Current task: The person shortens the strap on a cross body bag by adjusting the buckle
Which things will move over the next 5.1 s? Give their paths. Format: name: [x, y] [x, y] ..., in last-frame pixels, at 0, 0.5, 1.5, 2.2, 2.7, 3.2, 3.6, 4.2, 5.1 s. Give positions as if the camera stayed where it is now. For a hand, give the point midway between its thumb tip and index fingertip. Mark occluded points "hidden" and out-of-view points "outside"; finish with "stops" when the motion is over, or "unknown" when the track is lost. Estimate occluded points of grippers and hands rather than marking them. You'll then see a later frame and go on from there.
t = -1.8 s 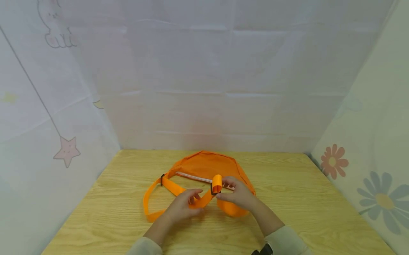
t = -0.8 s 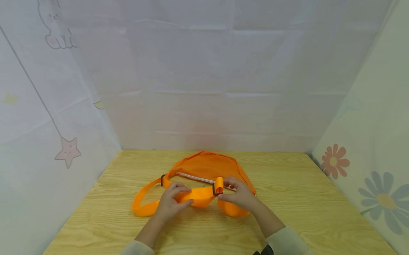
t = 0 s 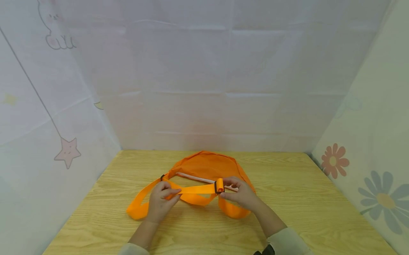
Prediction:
left hand: [185, 194] [181, 195] [217, 194] [213, 192] stops
right hand: [223, 190] [223, 189] [216, 194] [216, 199] [221, 197] [220, 197] [219, 197] stops

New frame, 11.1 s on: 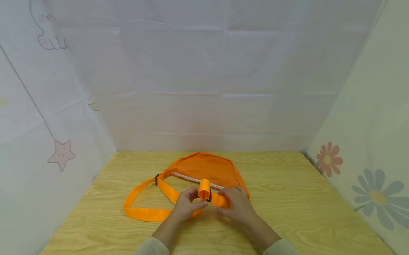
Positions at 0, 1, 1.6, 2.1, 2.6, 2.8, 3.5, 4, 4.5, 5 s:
left hand: [211, 197] [216, 197] [214, 196] [214, 196] [219, 200] [219, 200] [220, 200] [217, 200] [208, 202] [195, 200]
right hand: [221, 203] [218, 200] [223, 201] [220, 199] [219, 199] [219, 200] [219, 202] [221, 200] [223, 197] [225, 195]

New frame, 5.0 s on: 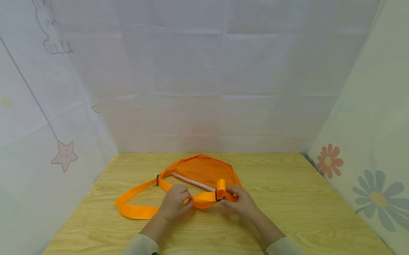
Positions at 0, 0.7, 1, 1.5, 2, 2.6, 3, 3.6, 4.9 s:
left hand: [195, 201] [180, 200] [173, 199] [168, 199] [172, 202] [169, 183] [175, 180] [171, 183] [155, 182]
right hand: [225, 196] [227, 196] [229, 195] [230, 194] [230, 194] [230, 197] [232, 207] [241, 214] [259, 215]

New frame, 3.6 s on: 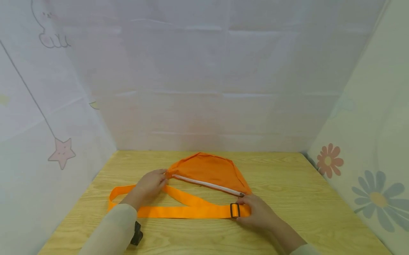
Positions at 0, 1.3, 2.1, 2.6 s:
left hand: [171, 181] [154, 181] [154, 183] [153, 185]
right hand: [241, 213] [259, 214] [266, 208] [269, 204]

